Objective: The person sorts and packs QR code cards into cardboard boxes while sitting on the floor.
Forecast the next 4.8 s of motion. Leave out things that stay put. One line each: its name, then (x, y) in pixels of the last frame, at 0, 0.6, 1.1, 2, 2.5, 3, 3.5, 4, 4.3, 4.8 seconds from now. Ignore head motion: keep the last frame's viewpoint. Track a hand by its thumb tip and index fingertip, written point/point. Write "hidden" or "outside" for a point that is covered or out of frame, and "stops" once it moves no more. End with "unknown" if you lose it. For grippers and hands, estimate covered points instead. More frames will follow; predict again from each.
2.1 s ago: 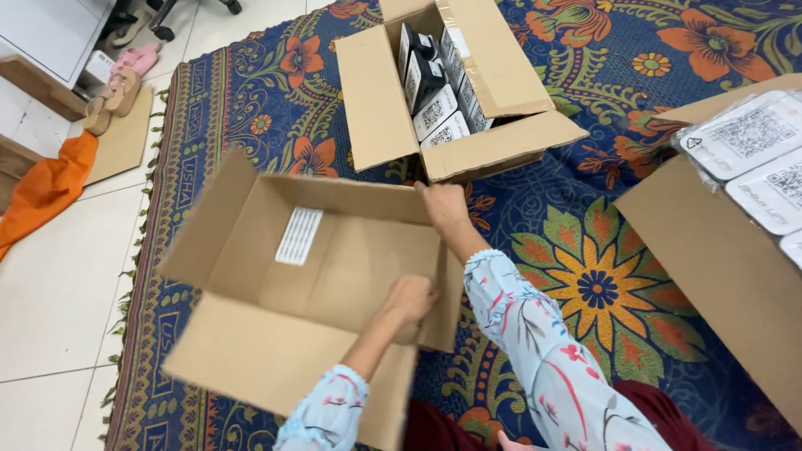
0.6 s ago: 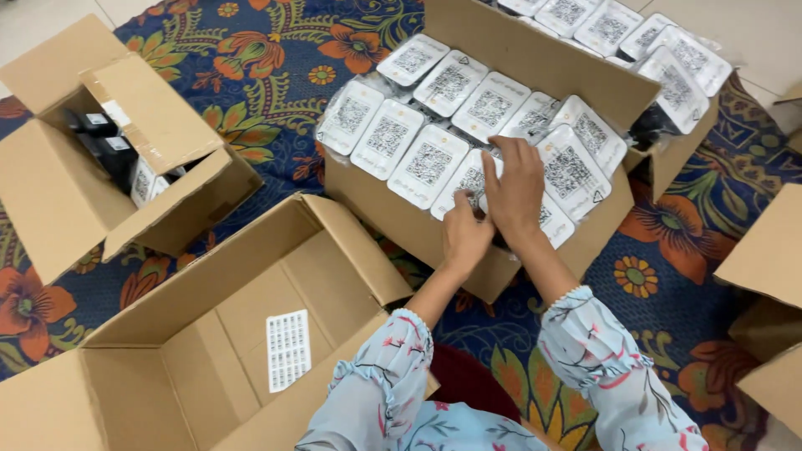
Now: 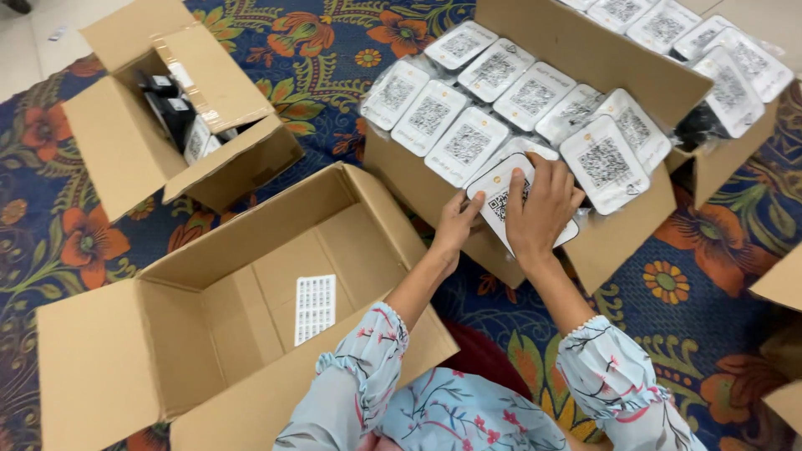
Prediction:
wrapped QR code card pack: (516, 203) (327, 242) (343, 239) (358, 220) (346, 204) (332, 225) stops
wrapped QR code card pack: (521, 150) (521, 150) (521, 150) (521, 150) (521, 150) (501, 161) (397, 174) (229, 258) (268, 252) (291, 251)
left hand: (482, 192)/(487, 193) (289, 233)/(303, 244) (350, 263)/(360, 258) (347, 247)/(337, 233) (347, 194)/(334, 180) (487, 190)/(464, 169) (404, 184)/(402, 184) (240, 263)/(245, 259) (267, 250)/(259, 228) (283, 253)/(272, 235)
right hand: (519, 171)/(536, 153) (318, 295)/(324, 223) (340, 234)/(340, 207) (366, 225)/(353, 194) (358, 221)/(349, 199) (494, 190)/(534, 182) (418, 190)/(438, 172) (288, 259)/(300, 248) (283, 278)/(285, 276) (305, 271)/(302, 273)

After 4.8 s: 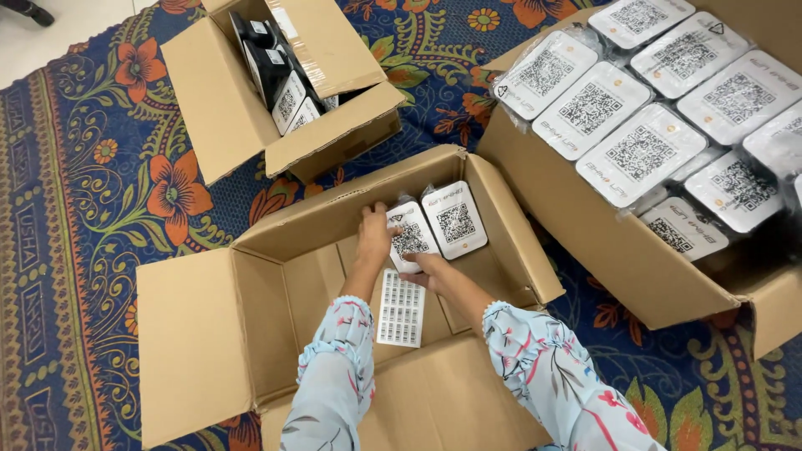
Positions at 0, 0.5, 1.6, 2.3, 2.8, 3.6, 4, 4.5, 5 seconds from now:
wrapped QR code card pack: outside outside (732, 222) (348, 276) (370, 247) (364, 224) (362, 249) stops
wrapped QR code card pack: outside outside outside outside outside outside outside outside (631, 165)
left hand: (399, 237)/(388, 214) (434, 201)/(418, 187) (684, 216)/(654, 177) (373, 287)/(349, 259) (376, 268)/(369, 253) (399, 199)/(387, 190) (645, 154)/(637, 144) (745, 198)/(740, 184) (580, 158)/(558, 121)
right hand: (411, 256)/(404, 257) (434, 248)/(438, 250) (786, 222)/(786, 213) (365, 275)/(354, 267) (413, 252)/(368, 225) (440, 240)/(445, 191) (728, 158)/(714, 162) outside/(779, 190) (636, 184)/(626, 189)

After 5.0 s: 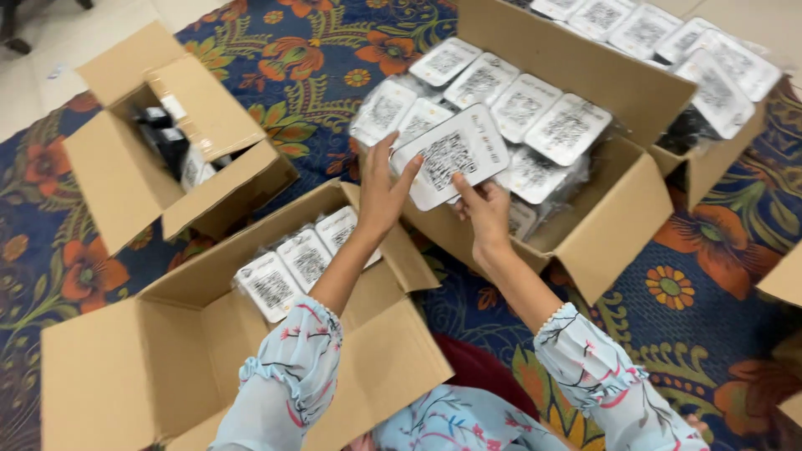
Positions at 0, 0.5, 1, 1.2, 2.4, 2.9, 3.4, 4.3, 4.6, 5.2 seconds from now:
wrapped QR code card pack: (450, 157) (279, 312) (258, 308) (256, 301) (231, 296) stops
wrapped QR code card pack: (480, 141) (480, 141) (480, 141) (480, 141) (480, 141) (468, 134) (289, 231) (200, 333) (232, 371) (235, 364)
left hand: (416, 158)/(395, 135) (271, 311)/(269, 300) (257, 315)/(250, 307) (254, 307)/(247, 297) (416, 168)/(399, 149) (436, 157)/(424, 160) (276, 232)/(285, 225) (233, 325)/(204, 298) (258, 355)/(252, 326) (255, 337)/(252, 319)
right hand: (465, 171)/(464, 177) (290, 307)/(301, 305) (262, 314)/(270, 292) (267, 320)/(274, 282) (466, 161)/(501, 151) (464, 157)/(476, 153) (330, 238)/(336, 236) (236, 328)/(238, 310) (258, 348)/(264, 343) (279, 343)/(270, 335)

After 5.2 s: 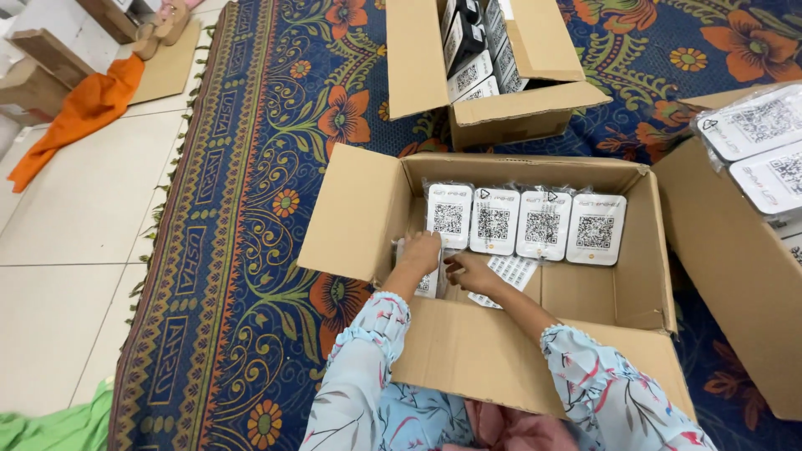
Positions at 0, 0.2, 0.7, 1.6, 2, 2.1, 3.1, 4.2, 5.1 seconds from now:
wrapped QR code card pack: (777, 175) (777, 175) (777, 175) (729, 155) (522, 274) (497, 279) (461, 264) (453, 264) (453, 262)
left hand: (430, 255)/(434, 238) (465, 222)/(461, 196) (689, 168)/(676, 141) (668, 197)/(686, 134) (525, 263)/(529, 218) (501, 272)/(498, 238) (452, 254)/(442, 247) (472, 267)/(479, 237) (468, 261)/(481, 228)
right hand: (453, 275)/(444, 262) (473, 246)/(474, 228) (750, 179)/(767, 176) (756, 174)/(772, 169) (530, 256)/(523, 233) (502, 265)/(494, 242) (477, 282)/(478, 246) (477, 289)/(478, 281) (505, 242)/(502, 226)

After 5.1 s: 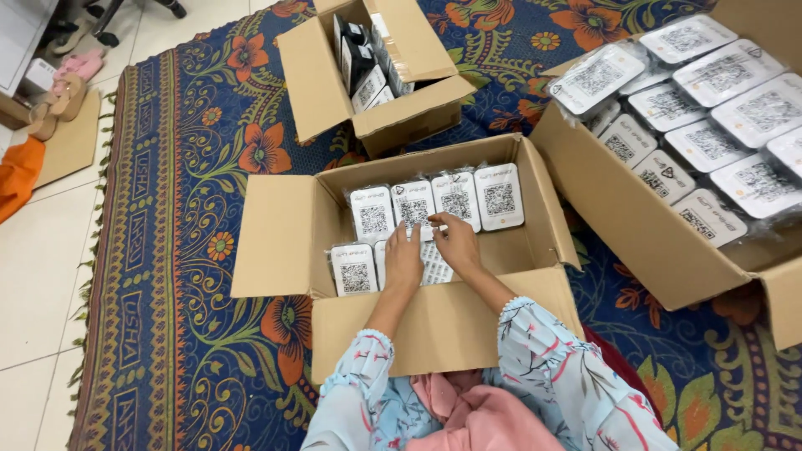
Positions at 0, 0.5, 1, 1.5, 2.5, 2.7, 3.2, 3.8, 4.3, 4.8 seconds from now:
wrapped QR code card pack: (399, 261) (415, 261) stops
wrapped QR code card pack: (597, 78) (597, 78) (629, 80) (525, 180) (458, 233) (476, 245) (458, 252) (470, 251) (472, 250) (454, 248)
left hand: (411, 257)/(416, 223) (541, 147)/(548, 121) (603, 119)/(596, 96) (529, 182)/(547, 128) (445, 240)/(436, 231) (461, 264)/(451, 248) (450, 252)/(431, 237) (462, 240)/(448, 212) (452, 247)/(453, 229) (450, 279)/(451, 272)
right hand: (436, 230)/(431, 218) (620, 115)/(631, 107) (636, 86)/(638, 90) (540, 173)/(544, 172) (465, 247)/(471, 234) (479, 251)/(478, 231) (474, 254)/(477, 231) (478, 257)/(487, 214) (486, 263)/(479, 218) (459, 282)/(464, 277)

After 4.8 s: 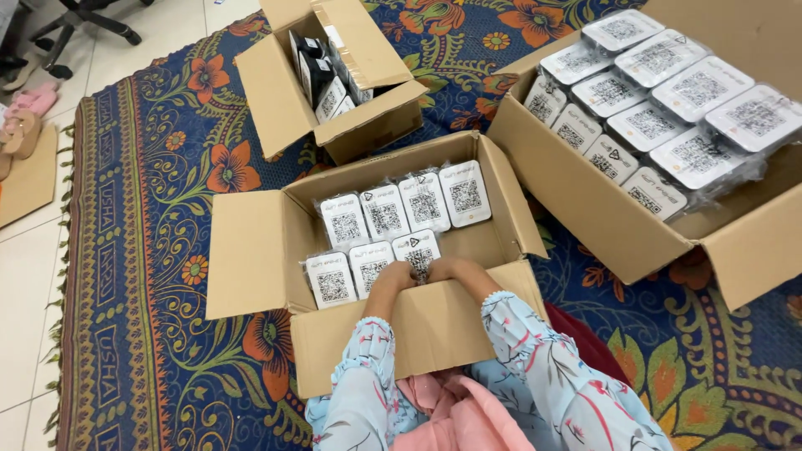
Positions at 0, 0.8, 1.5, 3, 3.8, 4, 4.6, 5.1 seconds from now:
wrapped QR code card pack: (417, 254) (437, 250) stops
wrapped QR code card pack: (756, 116) (794, 105) (750, 88) (479, 243) (482, 245) (484, 244) (520, 216) (520, 216)
wrapped QR code card pack: (695, 157) (695, 157) (695, 157) (695, 157) (695, 157) (695, 157) (695, 157) (722, 135)
left hand: (415, 286)/(417, 279) (692, 121)/(690, 108) (686, 109)/(662, 99) (474, 274)/(475, 268) (464, 245)/(460, 219) (458, 239)/(457, 216) (569, 129)/(570, 103) (686, 134)/(676, 109)
right hand: (425, 288)/(431, 282) (800, 119)/outside (743, 115)/(770, 108) (487, 257)/(508, 220) (479, 237)/(480, 217) (478, 221)/(478, 207) (635, 133)/(645, 123) (728, 134)/(757, 158)

